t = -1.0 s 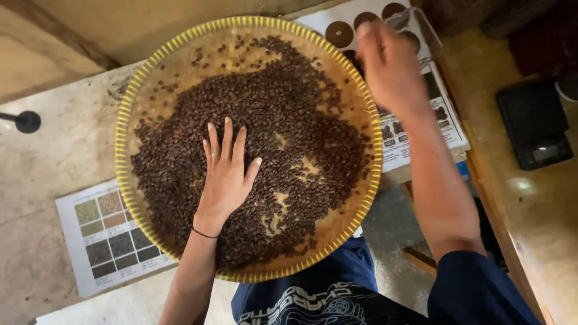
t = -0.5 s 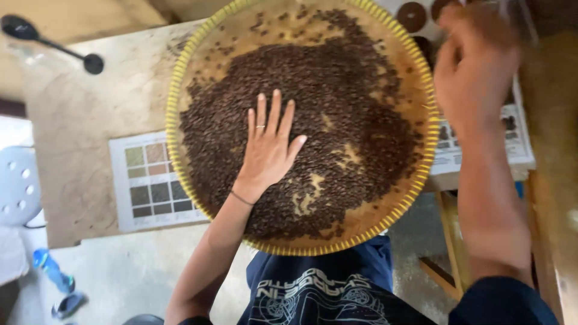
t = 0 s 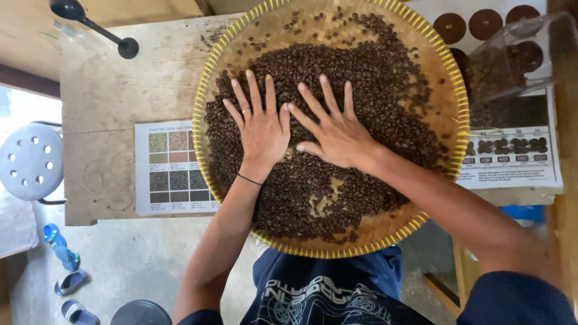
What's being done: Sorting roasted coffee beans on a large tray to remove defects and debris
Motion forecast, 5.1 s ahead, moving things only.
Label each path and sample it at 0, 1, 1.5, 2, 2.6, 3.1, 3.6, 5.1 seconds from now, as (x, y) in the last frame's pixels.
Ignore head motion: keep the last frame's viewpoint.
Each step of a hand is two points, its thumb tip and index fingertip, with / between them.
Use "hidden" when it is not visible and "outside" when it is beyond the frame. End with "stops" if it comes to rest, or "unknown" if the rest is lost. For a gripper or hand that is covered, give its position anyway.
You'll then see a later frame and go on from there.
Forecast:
pile of roasted coffee beans: (325, 135) (314, 133) (317, 135) (317, 134) (319, 132) (319, 130) (315, 121) (312, 128)
left hand: (286, 105)/(269, 76) (305, 137)/(288, 99) (293, 116)/(271, 84) (315, 139)/(299, 104) (299, 128)/(278, 93) (304, 121)/(289, 90) (314, 201)/(308, 208) (304, 127)/(306, 123)
right hand: (295, 144)/(289, 104) (313, 164)/(307, 118) (303, 142)/(295, 104) (327, 149)/(324, 105) (299, 148)/(295, 103) (328, 124)/(326, 82) (381, 143)/(385, 137) (337, 122)/(340, 119)

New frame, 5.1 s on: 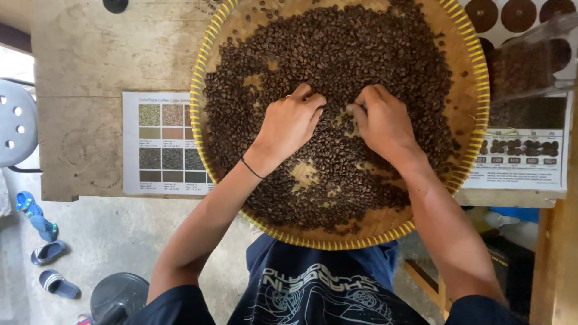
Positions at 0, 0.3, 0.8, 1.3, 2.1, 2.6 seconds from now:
left hand: (318, 111)/(320, 107) (319, 99)/(320, 99) (298, 90)/(305, 97) (297, 101)/(313, 99) (301, 140)/(312, 135) (296, 146)/(302, 142)
right hand: (355, 109)/(359, 106) (372, 106)/(358, 103) (340, 143)/(333, 139) (353, 114)/(353, 114) (320, 150)/(311, 139) (318, 146)/(316, 140)

